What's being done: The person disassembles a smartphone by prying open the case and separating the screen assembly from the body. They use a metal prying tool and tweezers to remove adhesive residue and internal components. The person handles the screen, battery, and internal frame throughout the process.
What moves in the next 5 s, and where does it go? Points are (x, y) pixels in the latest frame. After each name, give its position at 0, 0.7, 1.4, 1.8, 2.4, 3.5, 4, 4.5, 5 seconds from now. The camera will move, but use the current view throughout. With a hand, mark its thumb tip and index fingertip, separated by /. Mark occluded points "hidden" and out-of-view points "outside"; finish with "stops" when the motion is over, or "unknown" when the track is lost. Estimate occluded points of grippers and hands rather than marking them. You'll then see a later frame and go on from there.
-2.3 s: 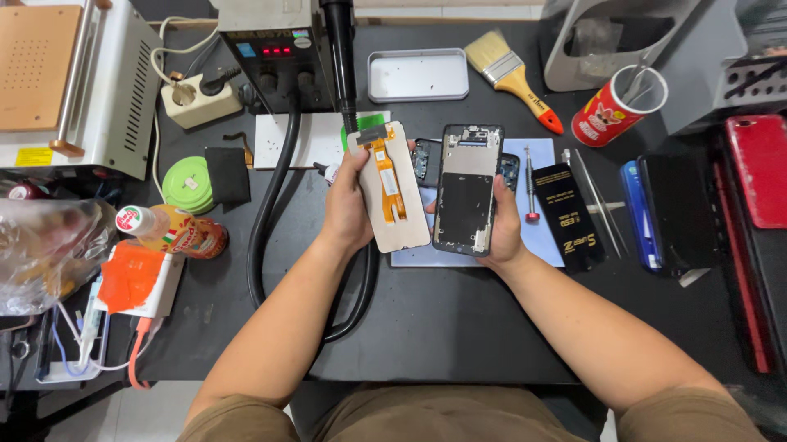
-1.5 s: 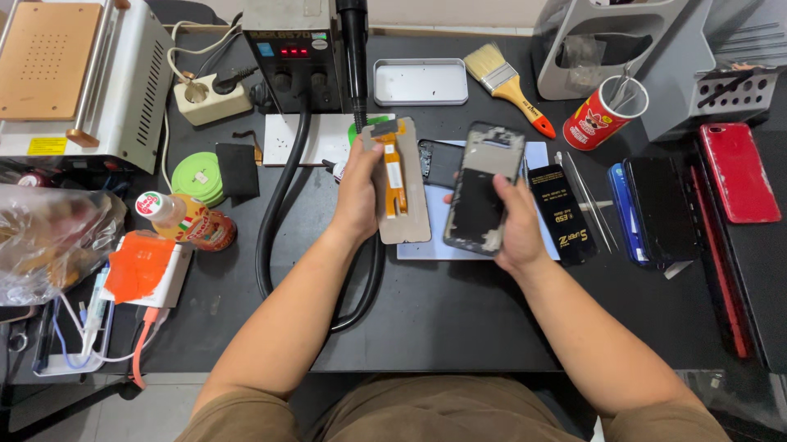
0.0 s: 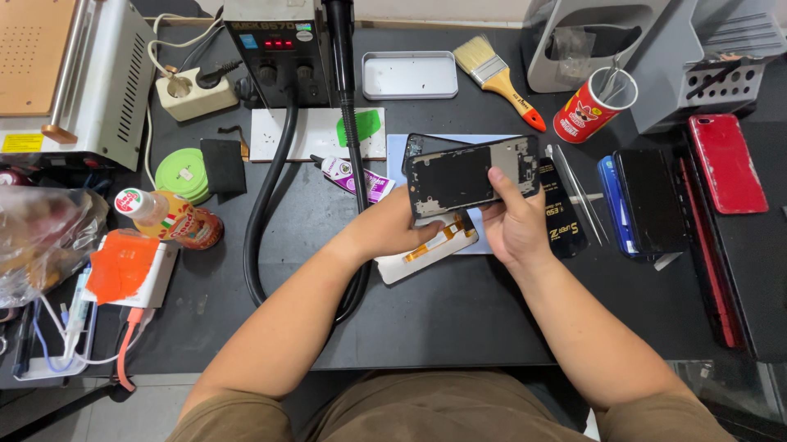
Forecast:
phone screen assembly with orange flex cable: (427, 248) (423, 256) (423, 256) (423, 256) (423, 256) (426, 266) (514, 165) (462, 155) (466, 161)
black phone frame with metal plate: (473, 177) (399, 180) (417, 201) (394, 189) (368, 174) (369, 175) (368, 176) (379, 179) (429, 198)
left hand: (443, 229)/(457, 201) (354, 147)/(406, 149) (386, 169)/(438, 172) (334, 153)/(402, 153) (322, 150)/(370, 142) (322, 149)/(374, 144) (319, 153)/(371, 144) (360, 164)/(384, 148) (426, 201)/(424, 168)
right hand: (494, 173)/(499, 152) (464, 188)/(453, 177) (447, 197)/(456, 183) (450, 209)/(459, 200) (462, 268)/(454, 256) (455, 277)/(417, 236) (523, 207)/(524, 144) (469, 186)/(467, 135) (456, 246)/(458, 209)

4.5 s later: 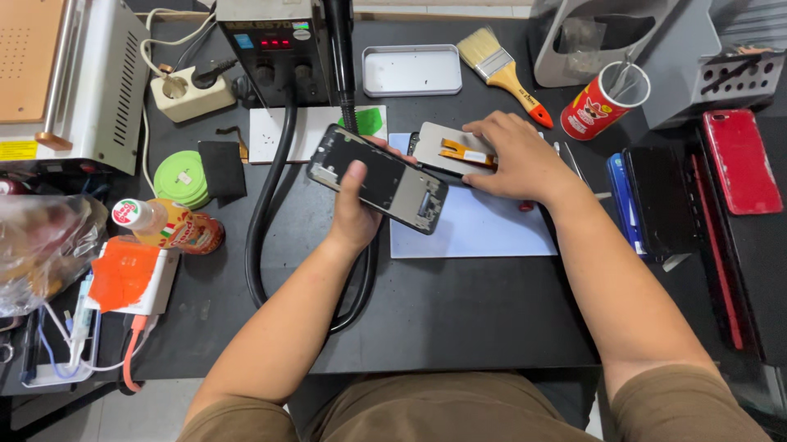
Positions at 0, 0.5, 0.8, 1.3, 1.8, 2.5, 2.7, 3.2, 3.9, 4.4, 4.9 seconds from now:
black phone frame with metal plate: (378, 178) (428, 197) (435, 194) (460, 221) (449, 217) (447, 221) (448, 221) (446, 223) (447, 221) (444, 222) (440, 220)
metal tweezers: (577, 166) (577, 166) (577, 166) (577, 166) (577, 166) (567, 158) (565, 155) (580, 185) (548, 154) (584, 154) (519, 165)
left hand: (357, 163)/(382, 146) (425, 200)/(423, 166) (412, 196)/(371, 127) (438, 231)/(457, 209) (437, 232)/(451, 214) (437, 235)/(448, 226) (436, 234)/(448, 226) (437, 235)/(447, 228) (437, 236)/(453, 225) stops
right hand: (470, 183)/(467, 131) (455, 246)/(457, 209) (469, 212)/(458, 203) (469, 235)/(465, 219) (578, 199)/(585, 189) (571, 180)/(574, 179) (555, 176)/(563, 178) (569, 171)/(582, 158) (590, 189)/(590, 175) (643, 140)/(649, 134) (486, 195)/(497, 164)

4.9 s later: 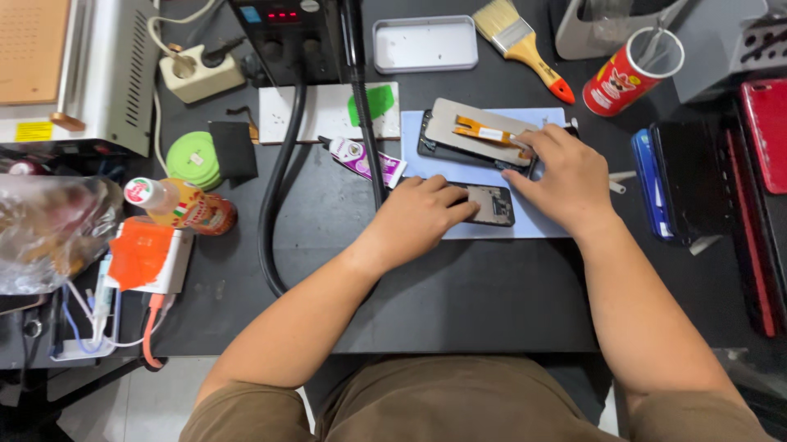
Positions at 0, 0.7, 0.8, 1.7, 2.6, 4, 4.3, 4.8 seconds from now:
metal tweezers: (547, 152) (542, 171) (552, 172) (563, 177) (559, 176) stops
right hand: (506, 175)/(518, 142) (508, 190)/(510, 166) (516, 187)/(521, 161) (517, 194)/(505, 183) (519, 195)/(503, 185) (516, 195)/(496, 185) (511, 194)/(493, 184) (508, 193)/(496, 184)

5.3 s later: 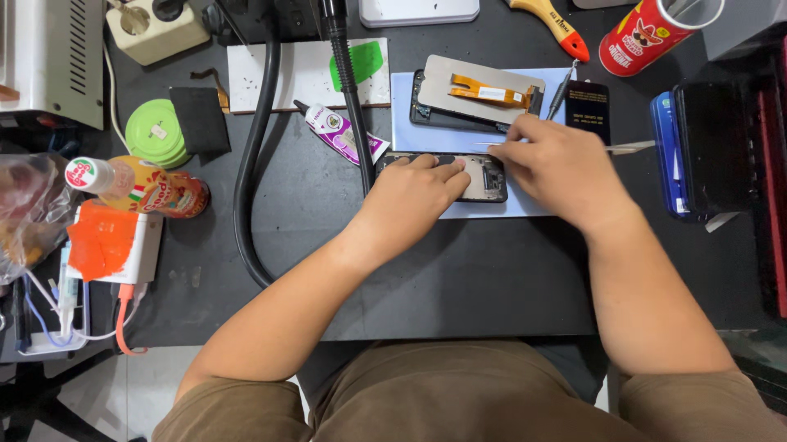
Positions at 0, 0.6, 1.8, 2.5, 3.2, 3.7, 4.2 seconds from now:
metal tweezers: (573, 147) (508, 132) (496, 131) (503, 138) (491, 139) (512, 141) (541, 147)
right hand: (507, 160)/(497, 154) (483, 151)/(499, 120) (472, 155)/(495, 128) (475, 154)/(502, 135) (460, 151)/(491, 138) (489, 144)/(501, 131) (498, 154)/(509, 141)

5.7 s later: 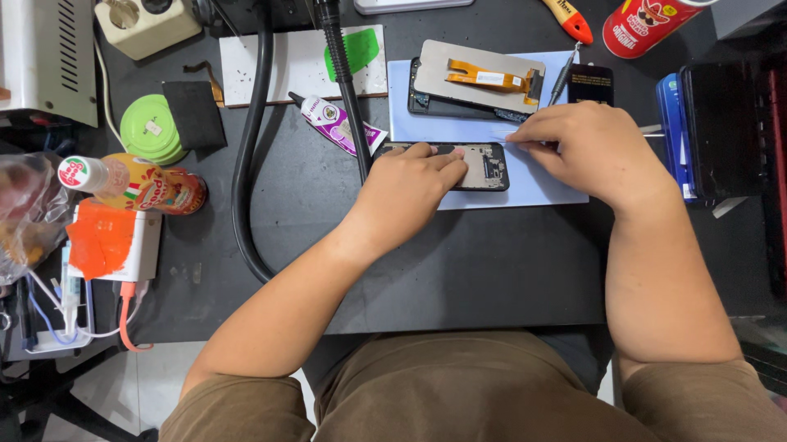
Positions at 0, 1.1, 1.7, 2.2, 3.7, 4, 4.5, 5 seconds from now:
metal tweezers: (585, 138) (587, 131) (586, 132) (570, 137) (530, 138) (524, 133) (480, 143) (486, 135)
right hand: (523, 147)/(518, 139) (516, 146)/(512, 140) (514, 146)/(512, 140) (511, 145)/(501, 137) (498, 142)/(481, 127) (494, 145)/(484, 124) (485, 149)/(467, 134) (488, 143)/(473, 129)

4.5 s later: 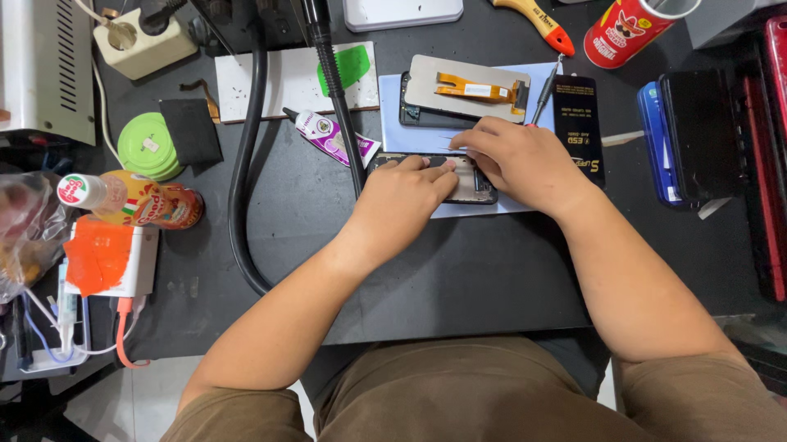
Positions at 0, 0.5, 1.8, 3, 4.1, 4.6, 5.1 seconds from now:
metal tweezers: (470, 152) (476, 144) (565, 150) (538, 152) stops
right hand: (475, 158)/(458, 144) (478, 152)/(462, 139) (500, 162)/(500, 153) (491, 164)/(478, 154) (501, 168)/(491, 156) stops

